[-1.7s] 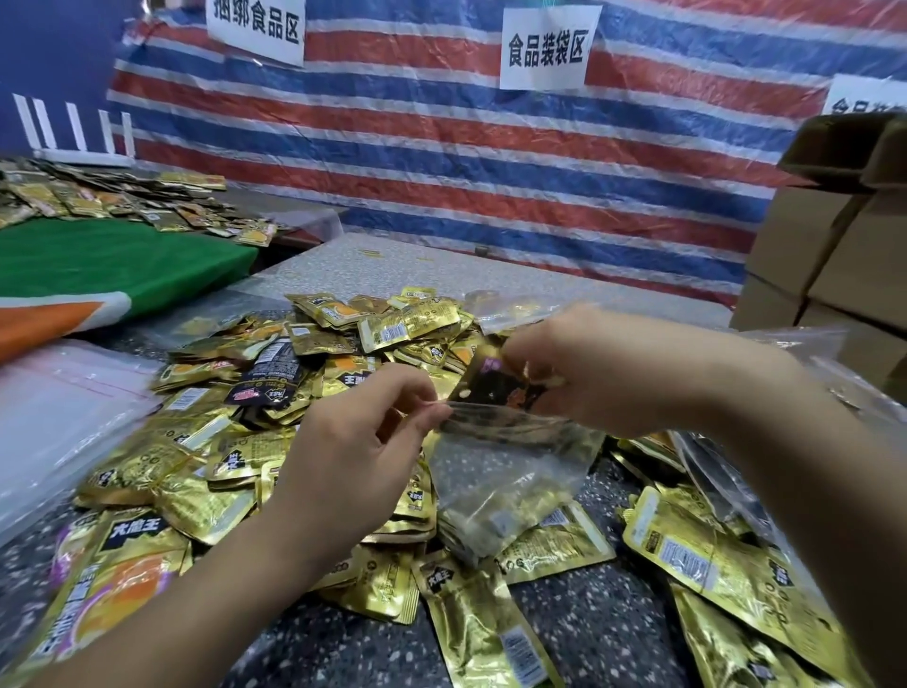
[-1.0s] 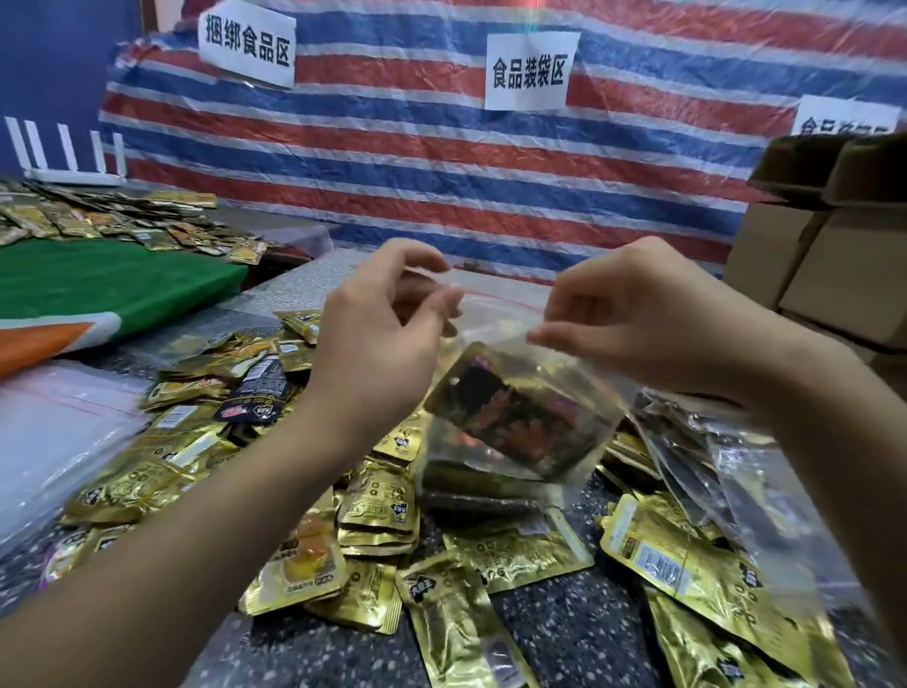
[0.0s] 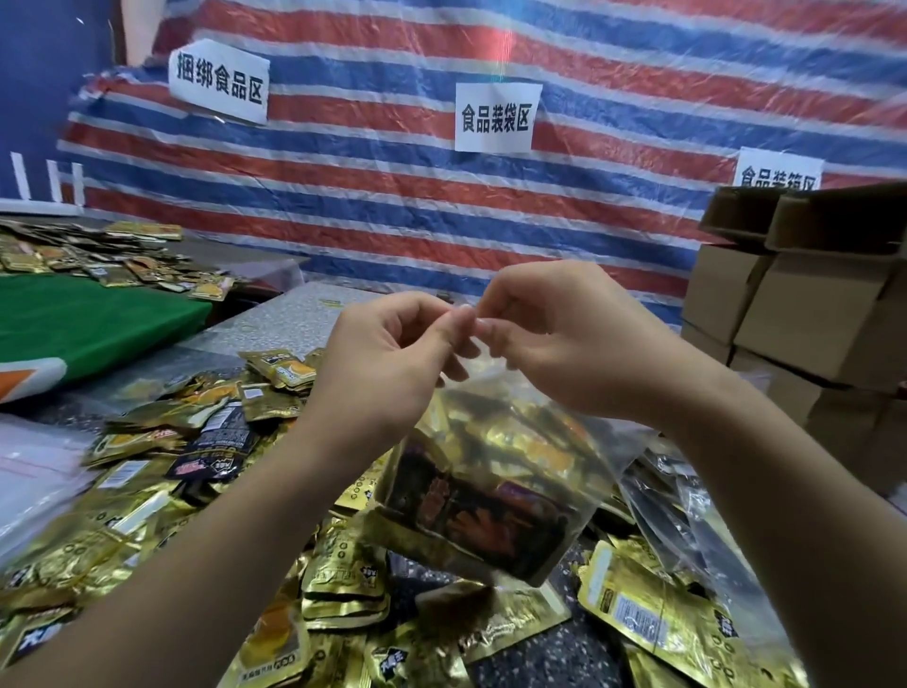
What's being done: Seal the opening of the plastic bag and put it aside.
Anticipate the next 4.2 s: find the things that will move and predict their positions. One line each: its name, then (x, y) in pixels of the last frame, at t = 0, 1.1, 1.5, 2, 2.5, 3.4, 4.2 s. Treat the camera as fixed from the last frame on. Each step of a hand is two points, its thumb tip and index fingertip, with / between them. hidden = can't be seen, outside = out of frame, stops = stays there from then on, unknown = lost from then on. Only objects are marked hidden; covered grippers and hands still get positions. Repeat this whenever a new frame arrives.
clear zip bag: (496, 461) (478, 444) (489, 456) (489, 456) (449, 419) (466, 461) hidden
black and gold snack packet bundle: (479, 514) (474, 495) (471, 511) (475, 510) (432, 487) (451, 512) hidden
left hand: (466, 308)/(477, 329) (456, 310)/(468, 326) (461, 316)/(473, 333) (469, 317)/(484, 336) (404, 274)/(413, 300) (487, 325)/(485, 359) (429, 312)/(444, 338)
right hand: (466, 323)/(473, 340) (477, 312)/(480, 341) (465, 330)/(466, 345) (469, 325)/(473, 343) (526, 345)/(532, 364) (434, 470)/(442, 434) (524, 394)/(507, 404)

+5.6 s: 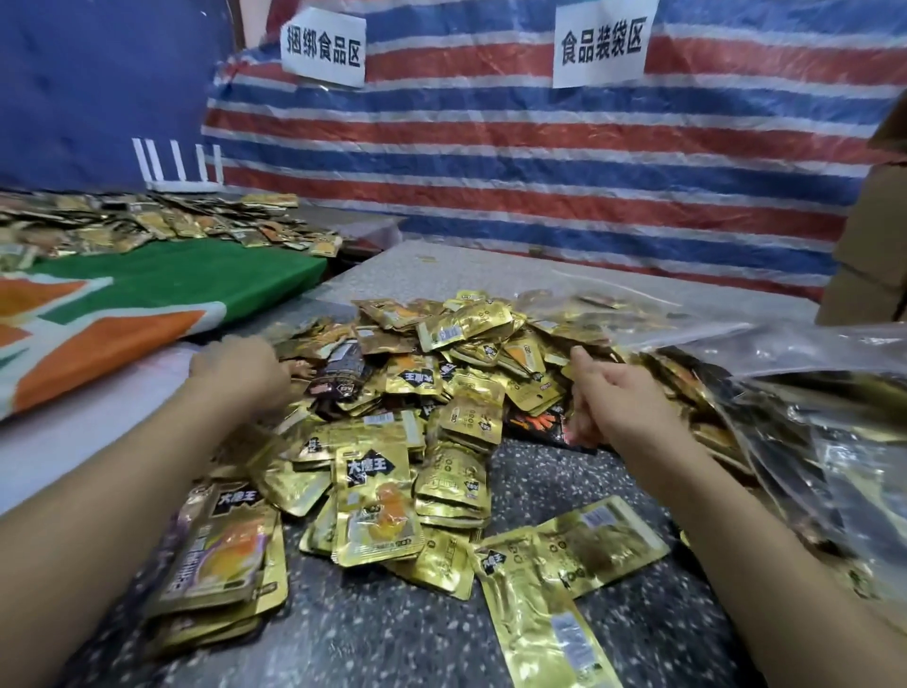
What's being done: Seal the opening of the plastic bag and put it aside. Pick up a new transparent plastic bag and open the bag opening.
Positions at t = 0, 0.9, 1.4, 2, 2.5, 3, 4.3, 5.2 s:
clear zip bag: hidden hidden (325, 341) (430, 352) (529, 332) (607, 348) (609, 409) (613, 378)
clear zip bag: hidden hidden (311, 379) (443, 374) stops
left hand: (286, 364)/(254, 363) (362, 270)/(370, 295) (252, 278)/(268, 270) (430, 374)/(444, 359) (497, 332)/(523, 318) (595, 325)/(613, 351) (600, 400)/(578, 400) (578, 312)/(589, 296)
right hand: (575, 347)/(571, 408) (538, 367)/(537, 408) (529, 381)/(530, 419) (515, 392)/(513, 425) (579, 332)/(528, 380) (601, 339)/(583, 357) (578, 375)/(587, 395) (626, 349)/(627, 372)

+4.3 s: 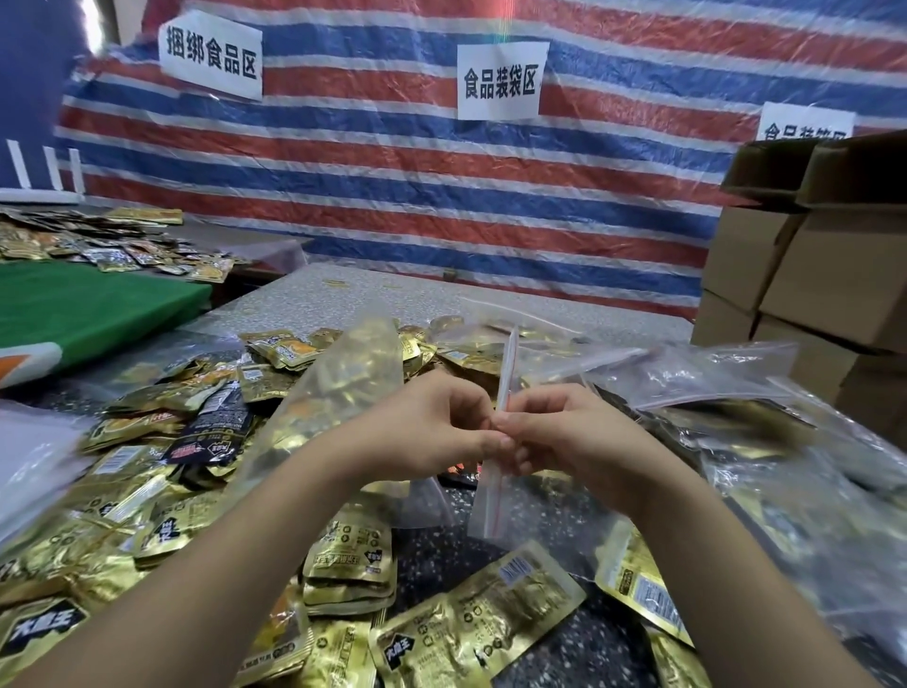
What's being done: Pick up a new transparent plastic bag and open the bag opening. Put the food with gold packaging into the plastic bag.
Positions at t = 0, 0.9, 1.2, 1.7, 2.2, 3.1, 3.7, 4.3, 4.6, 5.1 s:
clear zip bag: (517, 454) (520, 420) (528, 424) (490, 432) (494, 441) (478, 403) (479, 410) (503, 436) (507, 437) (523, 447)
gold snack packet bundle: (645, 584) (645, 584) (645, 584) (645, 584) (705, 618) (564, 469) (528, 433) (481, 335) (505, 345) (533, 365)
left hand: (509, 443)/(487, 444) (481, 353)/(491, 334) (545, 468)/(542, 406) (413, 412)/(400, 432) (408, 401)/(411, 416) (405, 377)/(409, 392) (420, 374)/(420, 385) (431, 366)/(429, 373) (439, 366)/(441, 372) (467, 392)/(472, 381)
right hand: (484, 420)/(494, 442) (532, 387)/(532, 415) (538, 386)/(529, 405) (515, 369)/(507, 425) (631, 571)/(604, 508) (571, 375)/(578, 382) (530, 427)/(525, 404) (491, 333)/(479, 326) (505, 343)/(495, 338) (537, 367)/(525, 361)

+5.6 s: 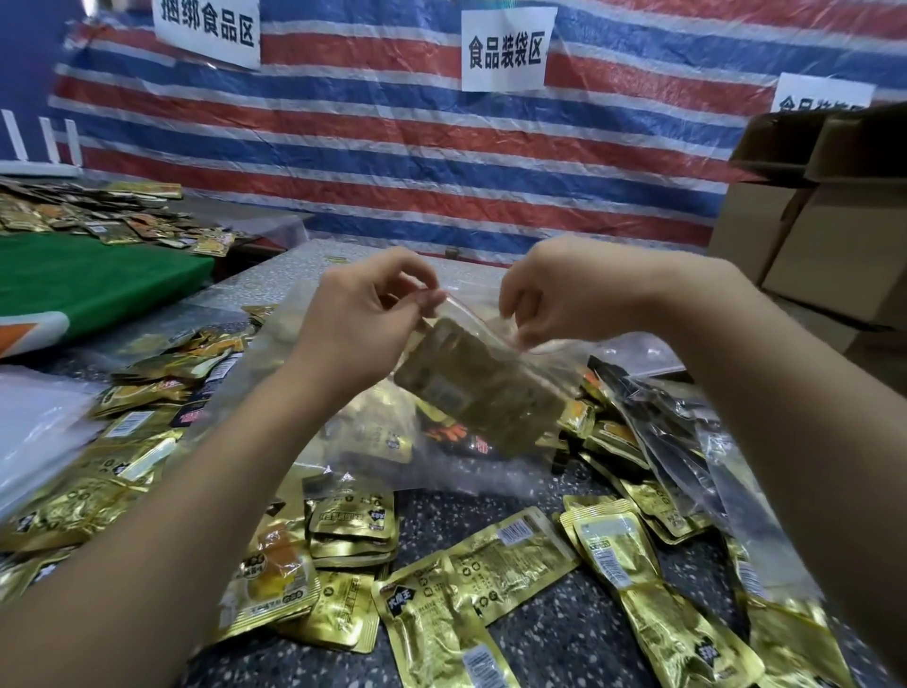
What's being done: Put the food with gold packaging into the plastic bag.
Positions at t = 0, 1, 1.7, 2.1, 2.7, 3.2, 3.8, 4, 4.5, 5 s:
clear zip bag: (482, 397) (478, 394) (477, 399) (478, 397) (478, 391) (477, 396) (481, 401) (474, 403) (503, 422) (480, 376)
gold snack packet bundle: (482, 386) (473, 462) (472, 466) (473, 461) (462, 456) (463, 456) (459, 465) (450, 470) (484, 491) (452, 464)
gold snack packet bundle: (652, 596) (652, 596) (635, 566) (631, 172) (574, 188) (513, 302) (519, 334) (518, 342) (532, 392) (485, 414)
left hand: (438, 293)/(442, 286) (420, 280)/(426, 285) (438, 301)/(441, 292) (447, 303)/(445, 287) (430, 284)/(422, 272) (427, 281)/(428, 267) (434, 271)/(442, 243) (444, 269)/(449, 241) (464, 294)/(476, 266) (419, 230)/(423, 224)
right hand: (507, 341)/(500, 324) (588, 490)/(652, 495) (619, 589)/(620, 559) (600, 213)/(584, 202) (554, 215)/(541, 202) (512, 315)/(521, 320) (525, 336)/(547, 337) (493, 312)/(526, 341) (483, 361)/(522, 371) (524, 285)/(550, 291)

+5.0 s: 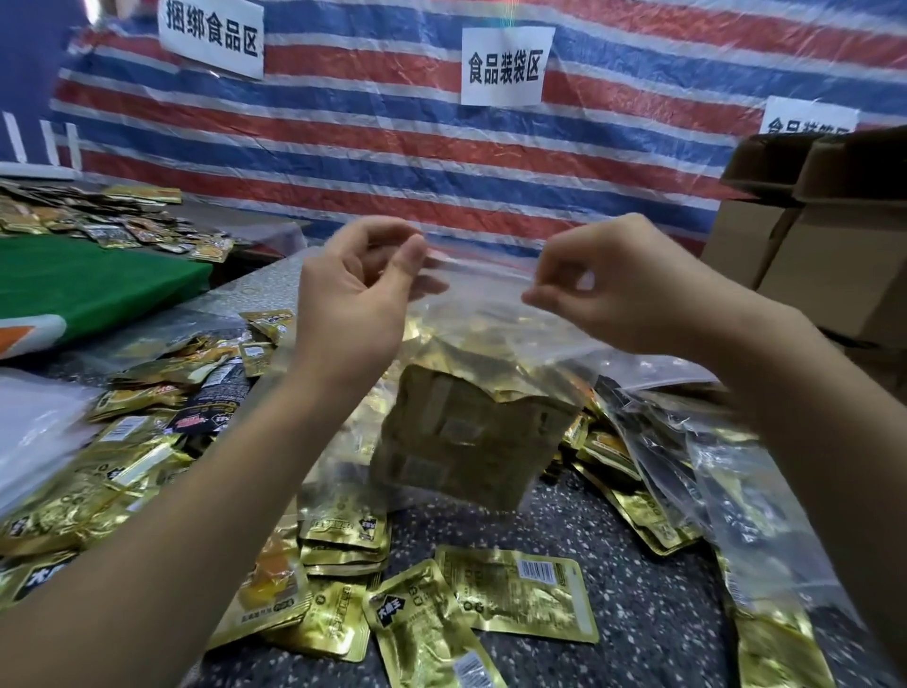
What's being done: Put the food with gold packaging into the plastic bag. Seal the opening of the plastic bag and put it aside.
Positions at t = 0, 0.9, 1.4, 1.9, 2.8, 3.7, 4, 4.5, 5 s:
clear zip bag: (475, 386) (469, 419) (469, 419) (465, 412) (462, 414) (459, 416) (458, 419) (461, 422) (468, 422)
gold snack packet bundle: (446, 471) (441, 524) (426, 515) (422, 515) (416, 514) (416, 521) (415, 524) (415, 530) (420, 524)
gold snack packet bundle: (479, 423) (468, 458) (458, 449) (457, 446) (455, 446) (451, 450) (445, 453) (445, 458) (453, 455)
left hand: (418, 243)/(422, 238) (448, 242)/(453, 248) (453, 256)/(470, 275) (445, 246)/(459, 272) (454, 245)/(464, 270) (446, 265)/(465, 285) (444, 282)/(463, 304) (443, 280)/(455, 296) (449, 269)/(462, 283)
right hand: (519, 298)/(544, 305) (456, 289)/(473, 301) (465, 272)/(472, 295) (471, 259)/(476, 289) (451, 263)/(464, 282) (442, 275)/(458, 296) (439, 293)/(455, 306) (441, 292)/(456, 307) (446, 271)/(462, 306)

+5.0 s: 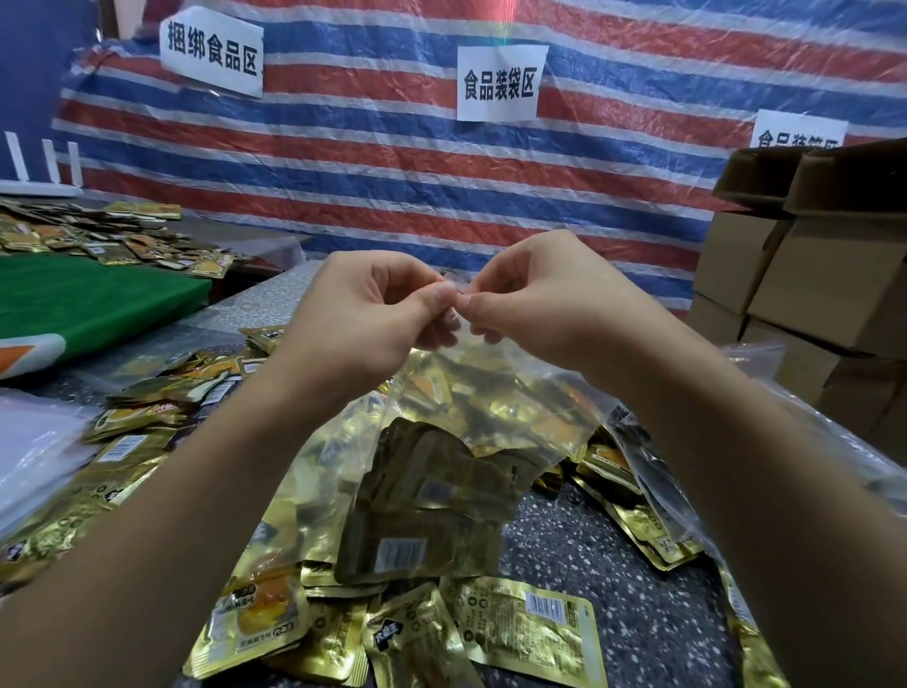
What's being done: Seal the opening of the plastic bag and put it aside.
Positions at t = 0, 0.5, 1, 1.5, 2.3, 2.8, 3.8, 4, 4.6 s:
clear zip bag: (468, 440) (444, 418) (452, 421) (443, 420) (431, 406) (429, 401) (440, 436) (431, 448) (534, 339)
clear zip bag: (312, 468) hidden hidden hidden hidden hidden hidden hidden (351, 472)
gold snack packet bundle: (421, 545) (381, 523) (396, 532) (382, 526) (375, 524) (369, 514) (382, 536) (392, 543) hidden
gold snack packet bundle: (453, 475) (428, 460) (443, 464) (433, 470) (420, 456) (415, 450) (425, 474) (424, 480) hidden
left hand: (447, 287)/(461, 301) (431, 254)/(446, 273) (439, 255)/(455, 272) (437, 249)/(449, 267) (399, 225)/(414, 248) (399, 228)/(415, 248) (442, 273)/(469, 265) (469, 253)/(462, 253) (416, 391)/(381, 377)
right hand: (444, 290)/(461, 325) (447, 271)/(456, 300) (444, 260)/(448, 288) (450, 262)/(452, 283) (539, 325)/(553, 347) (544, 329)/(557, 340) (421, 374)/(453, 379) (459, 394)/(444, 408) (573, 339)/(558, 337)

